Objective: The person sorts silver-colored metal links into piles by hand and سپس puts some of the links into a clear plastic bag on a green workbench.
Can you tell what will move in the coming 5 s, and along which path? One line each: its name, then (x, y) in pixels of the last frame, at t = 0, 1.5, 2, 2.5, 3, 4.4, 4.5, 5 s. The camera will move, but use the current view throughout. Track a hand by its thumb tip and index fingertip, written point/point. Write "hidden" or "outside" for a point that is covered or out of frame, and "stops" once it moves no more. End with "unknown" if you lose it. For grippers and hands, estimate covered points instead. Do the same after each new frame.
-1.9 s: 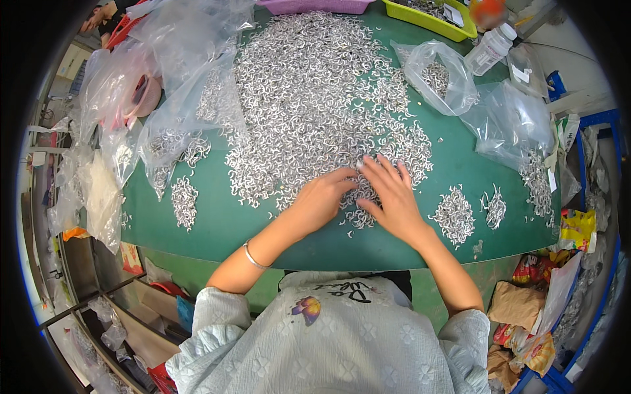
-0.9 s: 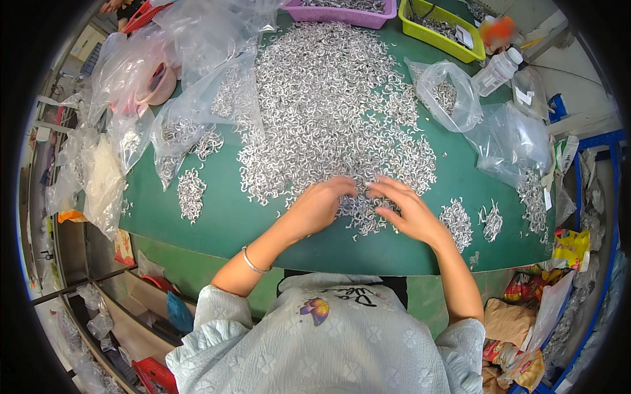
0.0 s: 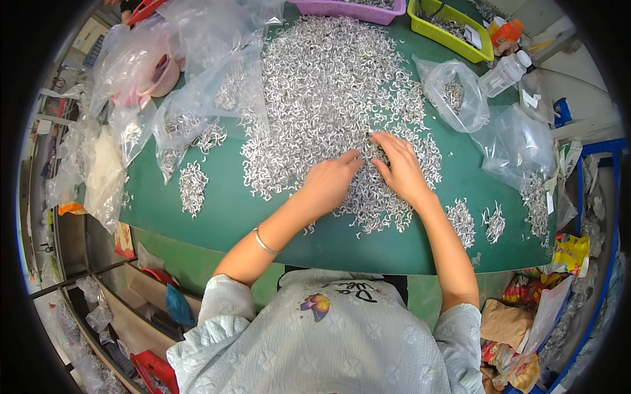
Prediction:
single curved silver metal link: hidden (362, 192) (177, 124) hidden hidden hidden hidden hidden
left hand: (337, 178)/(360, 162) (359, 198)/(362, 188) (177, 125)/(173, 122) (322, 221)/(332, 203) (327, 213)/(333, 193) (322, 250)/(330, 234) (329, 249)/(339, 232) (322, 251)/(330, 236)
right hand: (376, 160)/(373, 135) (368, 196)/(368, 185) (363, 205)/(360, 197) (349, 235)/(343, 211) (391, 175)/(399, 148) (367, 234)/(369, 210) (351, 241)/(349, 214) (347, 248)/(343, 222)

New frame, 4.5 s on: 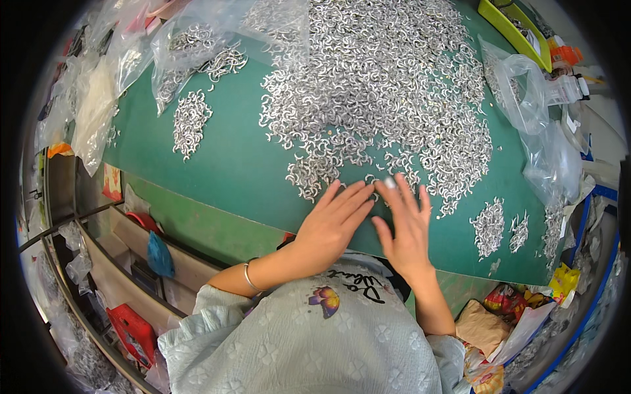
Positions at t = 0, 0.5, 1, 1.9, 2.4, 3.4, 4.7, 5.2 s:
left hand: (350, 223)/(368, 206) (341, 224)/(355, 208) (334, 216)/(345, 199) (341, 232)/(348, 222) (346, 230)/(354, 210) (343, 232)/(352, 219) (323, 210)/(331, 192) (312, 211)/(316, 195)
right hand: (377, 218)/(385, 186) (371, 226)/(375, 194) (362, 243)/(362, 213) (393, 215)/(398, 190) (367, 242)/(366, 216) (369, 216)/(369, 188) (367, 232)/(369, 201) (355, 223)/(358, 187)

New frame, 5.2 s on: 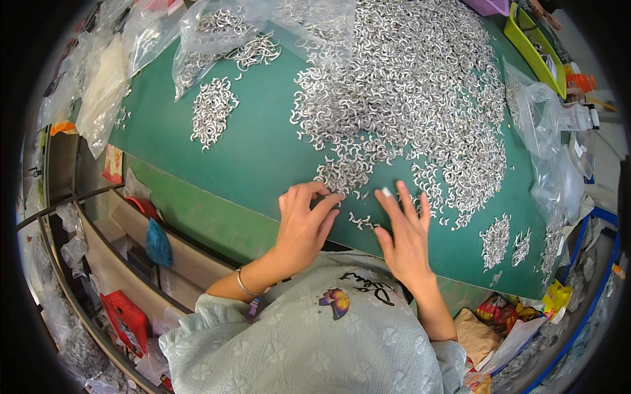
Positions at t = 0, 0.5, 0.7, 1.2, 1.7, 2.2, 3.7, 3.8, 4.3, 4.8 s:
left hand: (333, 213)/(341, 198) (340, 199)/(342, 186) (323, 180)/(325, 168) (335, 192)/(347, 174) (348, 224)/(362, 208) (352, 207)/(376, 182) (381, 209)/(382, 193) (382, 208)/(384, 193) (385, 214)/(392, 204) (382, 231)/(392, 220)
right hand: (375, 228)/(382, 193) (361, 217)/(359, 185) (382, 198)/(384, 168) (369, 215)/(370, 187) (383, 212)/(387, 182) (388, 230)/(394, 202) (395, 227)/(404, 199) (401, 226)/(409, 201) (412, 220)/(426, 195) (404, 205)/(422, 177)

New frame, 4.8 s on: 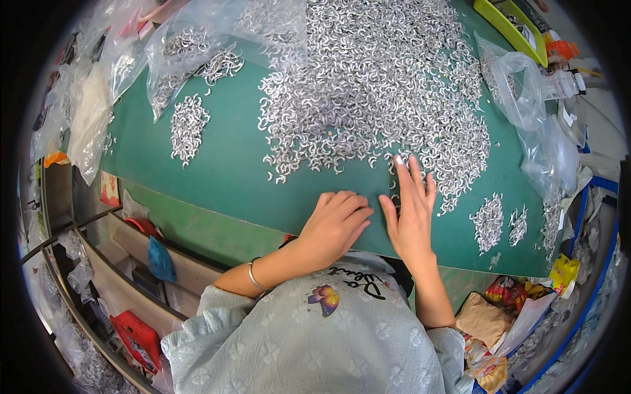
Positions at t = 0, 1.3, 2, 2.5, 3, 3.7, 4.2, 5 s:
left hand: (364, 224)/(372, 212) (352, 216)/(359, 204) (332, 187)/(337, 169) (328, 189)/(333, 169) (341, 186)/(341, 166) (343, 211)/(346, 201) (316, 178)/(323, 161) (339, 185)/(344, 167)
right hand: (384, 196)/(398, 165) (388, 210)/(401, 180) (358, 198)/(366, 161) (375, 211)/(378, 181) (361, 232)/(363, 200) (366, 217)/(367, 184) (372, 205)/(381, 169) (354, 181)/(359, 146)

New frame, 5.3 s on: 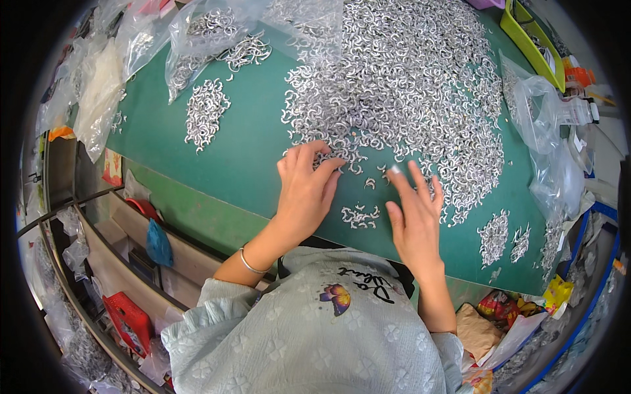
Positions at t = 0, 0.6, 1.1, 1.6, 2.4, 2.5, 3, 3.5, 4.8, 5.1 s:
small bunch of silver metal links: (360, 217) (360, 217) (360, 217) (360, 217) (360, 217) (360, 217) (360, 217) (340, 229) (399, 284) (493, 225)
left hand: (336, 178)/(343, 163) (349, 190)/(358, 178) (325, 189)/(337, 176) (347, 180)/(355, 161) (341, 211)/(353, 192) (337, 217)/(352, 199) (340, 242)/(351, 232) (331, 206)/(367, 227) (413, 267)/(401, 288) (495, 204)/(499, 215)
right hand: (387, 204)/(395, 173) (390, 204)/(396, 180) (371, 208)/(379, 175) (370, 199)/(376, 164) (362, 229)/(367, 190) (366, 233)/(373, 194) (361, 244)/(367, 202) (347, 255)/(341, 220) (468, 271)/(471, 258) (484, 277)/(499, 272)

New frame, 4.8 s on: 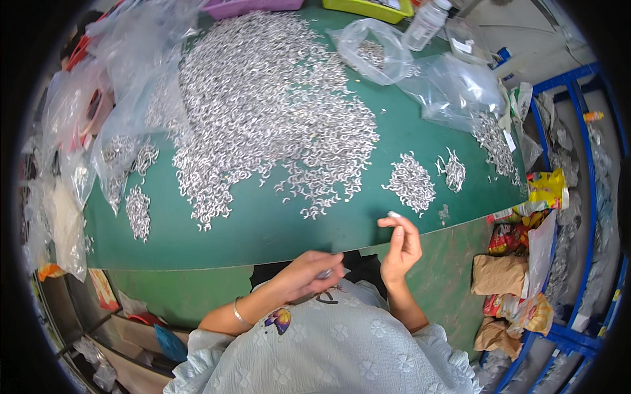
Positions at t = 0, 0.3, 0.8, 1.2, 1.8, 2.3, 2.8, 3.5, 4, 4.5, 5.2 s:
small bunch of silver metal links: (323, 273) (394, 172) hidden hidden hidden hidden hidden hidden hidden hidden hidden
left hand: (338, 254)/(341, 277) (384, 154)/(402, 161) (393, 187)/(416, 173) (373, 205)/(390, 184) (259, 210)/(268, 191) (282, 237)/(286, 218) (298, 234)/(300, 211) (311, 226)/(320, 201) (307, 235)/(315, 214) (309, 245)/(314, 230) (310, 240)/(311, 226)
right hand: (398, 227)/(394, 214) (428, 222)/(444, 208) (425, 214)/(441, 199) (405, 201)/(417, 183) (321, 230)/(311, 197) (326, 235)/(317, 206) (328, 223)/(321, 206) (331, 215)/(322, 193) (342, 213)/(339, 188) (333, 182)/(336, 152) (330, 218)/(325, 185)

